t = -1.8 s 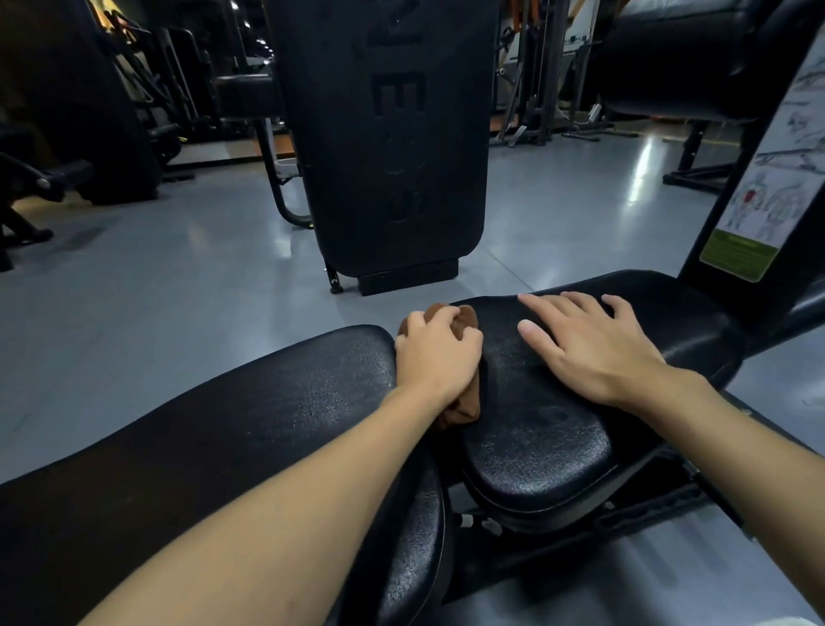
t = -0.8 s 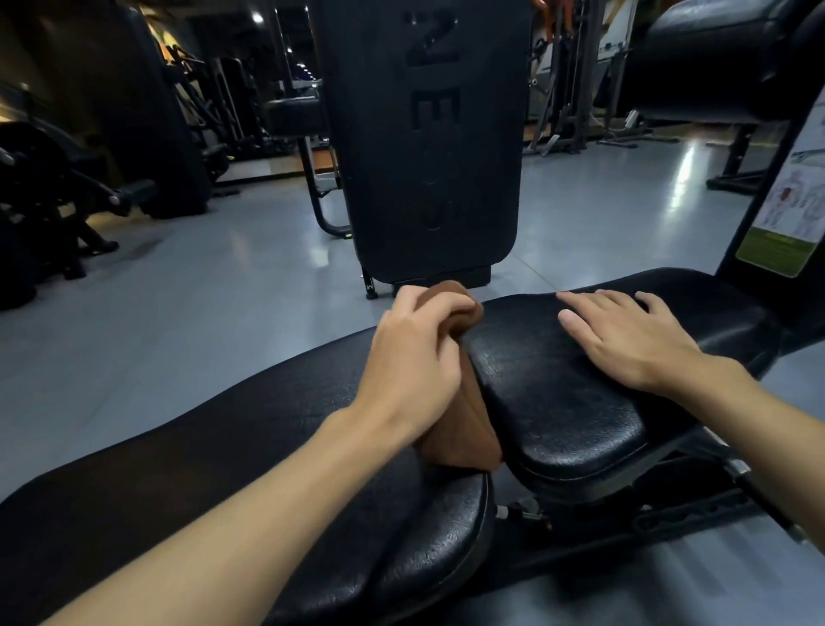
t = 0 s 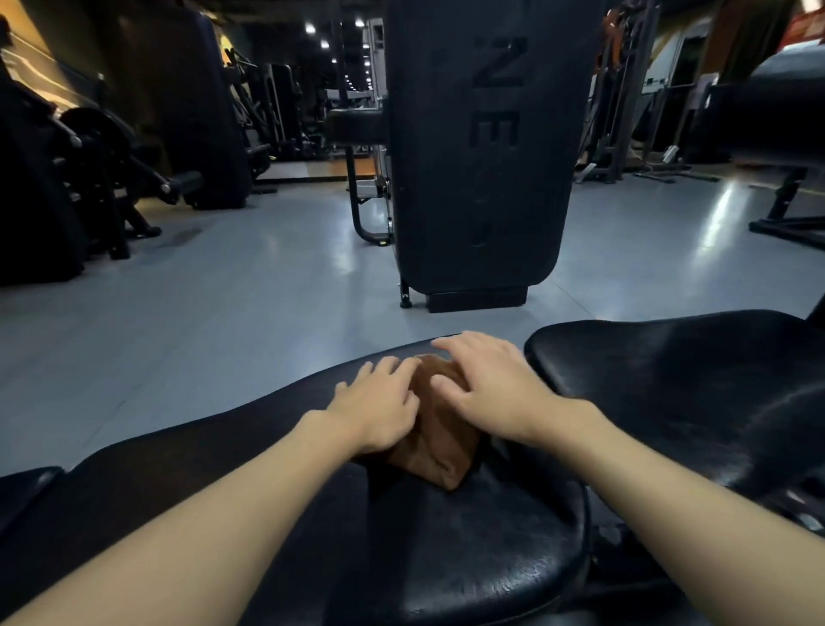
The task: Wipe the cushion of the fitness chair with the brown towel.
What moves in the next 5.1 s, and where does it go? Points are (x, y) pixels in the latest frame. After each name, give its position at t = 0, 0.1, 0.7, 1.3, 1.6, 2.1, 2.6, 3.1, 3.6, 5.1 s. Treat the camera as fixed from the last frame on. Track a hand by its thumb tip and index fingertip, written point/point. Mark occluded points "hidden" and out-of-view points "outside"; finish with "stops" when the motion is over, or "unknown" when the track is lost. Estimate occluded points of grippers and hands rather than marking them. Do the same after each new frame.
brown towel: (438, 421) (435, 426) (497, 442) (466, 358) (481, 403) (502, 496) (453, 358) (458, 424) (461, 506) (419, 535)
left hand: (410, 390)/(419, 366) (386, 404)/(389, 389) (406, 401)/(418, 382) (390, 421)/(394, 382) (391, 420)/(392, 380) (378, 456)/(389, 396) (369, 472)/(380, 394) (363, 475)/(376, 399) (339, 476)/(359, 394) (278, 499)/(331, 415)
right hand: (431, 371)/(428, 335) (386, 387)/(385, 353) (454, 472)/(462, 412) (431, 360)/(437, 351) (444, 408)/(443, 383) (444, 510)/(454, 456) (408, 363)/(421, 341) (408, 436)/(417, 399) (399, 521)/(413, 460) (358, 534)/(394, 483)

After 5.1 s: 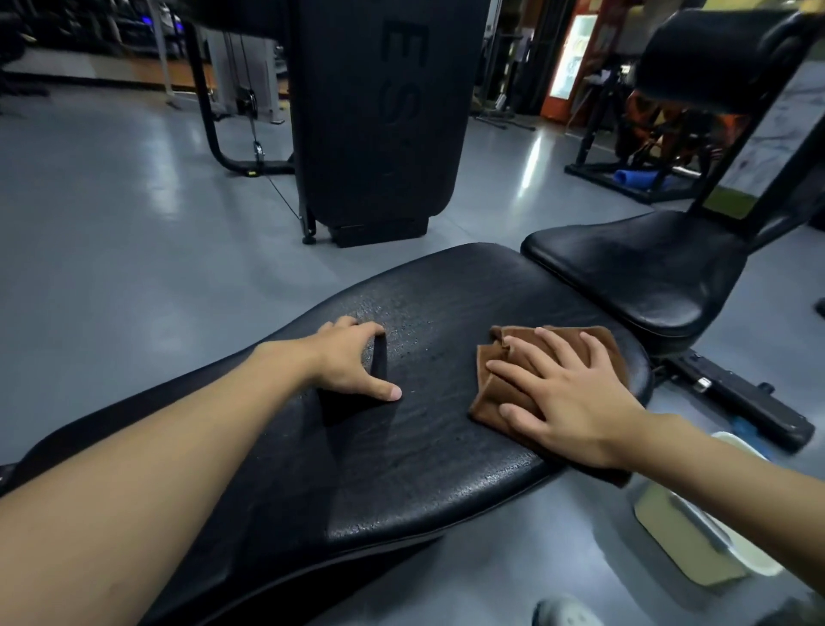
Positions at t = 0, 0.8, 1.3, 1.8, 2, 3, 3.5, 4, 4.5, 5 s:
brown towel: (549, 392) (442, 276) (517, 404) (494, 378) (446, 324) (501, 415) (480, 390) (389, 291) (417, 360) (439, 417)
left hand: (409, 402)/(384, 331) (404, 398)/(385, 329) (406, 397)/(383, 334) (386, 421)/(365, 338) (378, 422)/(350, 336) (385, 423)/(349, 351) (349, 445)/(330, 357) (342, 445)/(333, 360) (348, 443)/(329, 361) (298, 465)/(291, 365)
right hand: (501, 406)/(490, 368) (402, 284)/(404, 267) (477, 435)/(466, 398) (448, 407)/(441, 369) (401, 338)/(399, 308) (458, 448)/(445, 410) (431, 413)/(419, 373) (348, 301)/(351, 282) (373, 384)/(362, 350) (394, 457)/(383, 414)

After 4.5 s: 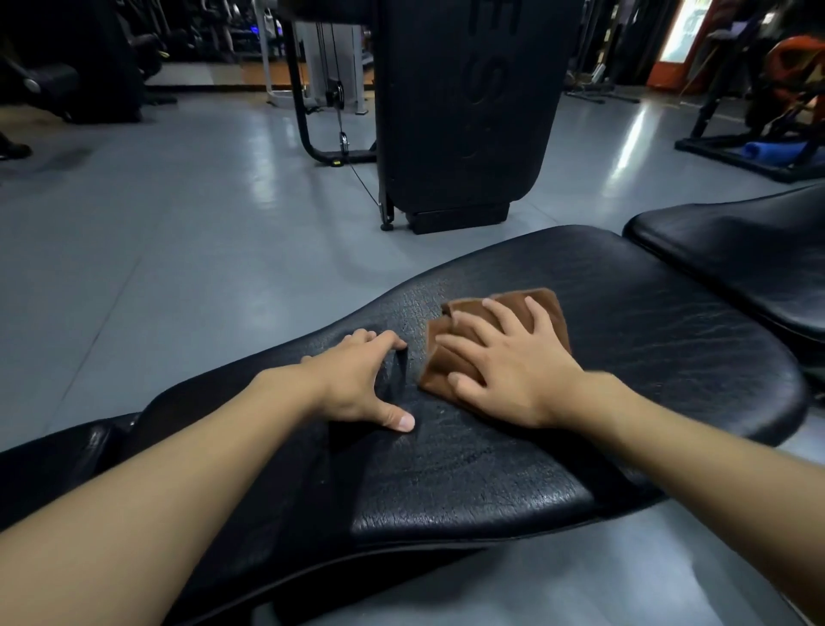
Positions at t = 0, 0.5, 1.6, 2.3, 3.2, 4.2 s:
brown towel: (496, 348) (519, 412) (469, 380) (468, 404) (422, 371) (367, 323)
left hand: (420, 428)/(403, 344) (370, 444)/(366, 345) (378, 443)/(366, 347) (329, 451)/(327, 361) (334, 458)/(325, 366) (295, 474)/(291, 386)
right hand: (448, 370)/(438, 334) (468, 449)/(457, 403) (423, 407)/(409, 362) (417, 437)/(403, 385) (372, 400)/(364, 360) (319, 347)/(327, 316)

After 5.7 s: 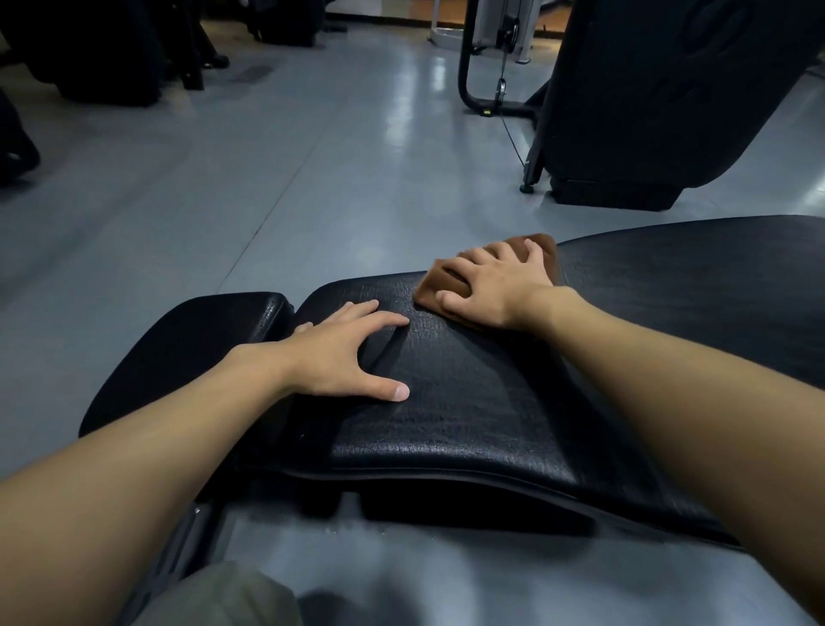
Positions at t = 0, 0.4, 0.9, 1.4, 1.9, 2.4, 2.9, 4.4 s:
brown towel: (487, 279) (490, 387) (457, 334) (442, 313) (434, 392) (410, 293) (398, 402) (349, 301)
left hand: (407, 397)/(407, 321) (362, 395)/(361, 337) (349, 394)/(353, 340) (347, 397)/(348, 339) (330, 396)/(329, 339) (325, 401)/(320, 340) (279, 388)/(275, 341) (257, 389)/(271, 344)
right hand: (436, 295)/(443, 267) (435, 430)/(427, 372) (402, 354)/(406, 313) (386, 334)/(394, 295) (375, 431)/(375, 361) (357, 304)/(372, 276) (347, 467)/(352, 402) (294, 312)/(310, 290)

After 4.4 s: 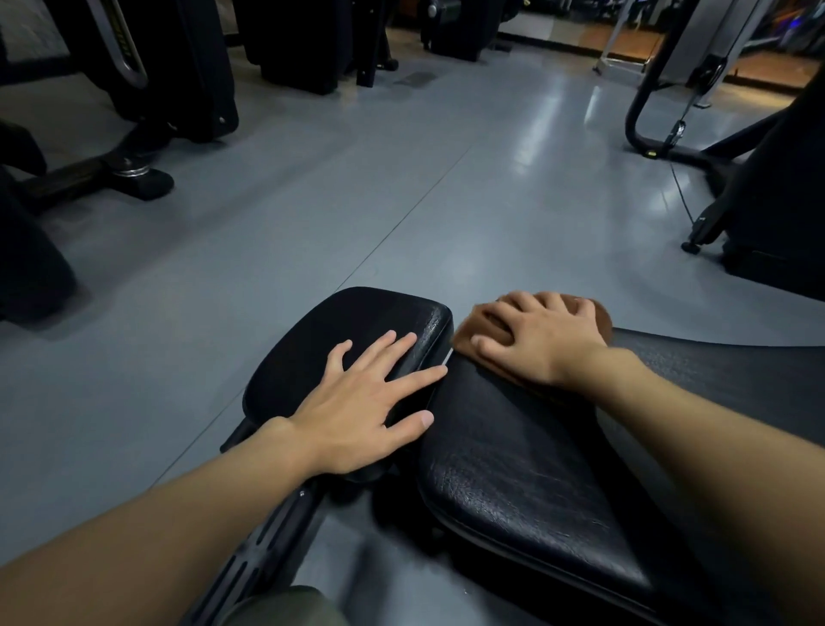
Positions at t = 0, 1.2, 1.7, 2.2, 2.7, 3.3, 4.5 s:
brown towel: (531, 338) (542, 350) (697, 366) outside outside outside (531, 375)
left hand: (427, 412)/(443, 363) (504, 408)/(493, 361) (657, 444)/(610, 370) outside outside (760, 506)/(733, 407) (508, 492)/(469, 418)
right hand: (474, 335)/(484, 312) (488, 340)/(494, 313) (644, 343)/(642, 319) outside outside outside (471, 392)/(472, 355)

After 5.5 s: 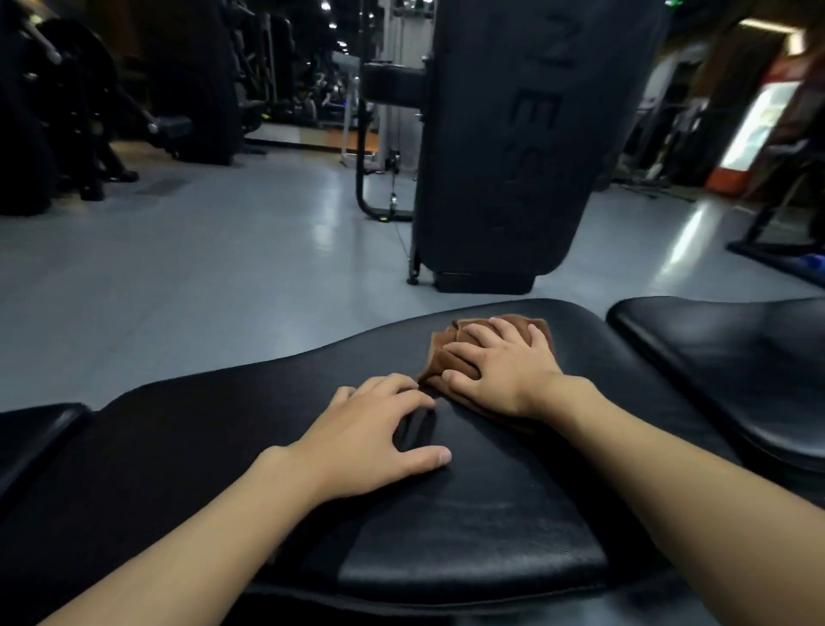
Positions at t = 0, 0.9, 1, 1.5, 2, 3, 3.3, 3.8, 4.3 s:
brown towel: (487, 364) (501, 392) (456, 394) (219, 422) (63, 485) (456, 409) (575, 405) (622, 434) (316, 475)
left hand: (451, 451)/(437, 402) (311, 491)/(332, 431) (267, 500)/(293, 438) (39, 542)/(97, 479) outside/(1, 458) (330, 516)/(348, 448) (416, 521)/(427, 451) (374, 546)/(399, 462) (141, 541)/(184, 478)
right hand: (441, 369)/(442, 345) (435, 393)/(455, 369) (390, 399)/(413, 372) (143, 447)/(184, 410) outside/(10, 491) (406, 423)/(413, 388) (520, 402)/(528, 367) (546, 426)/(561, 394) (238, 487)/(266, 456)

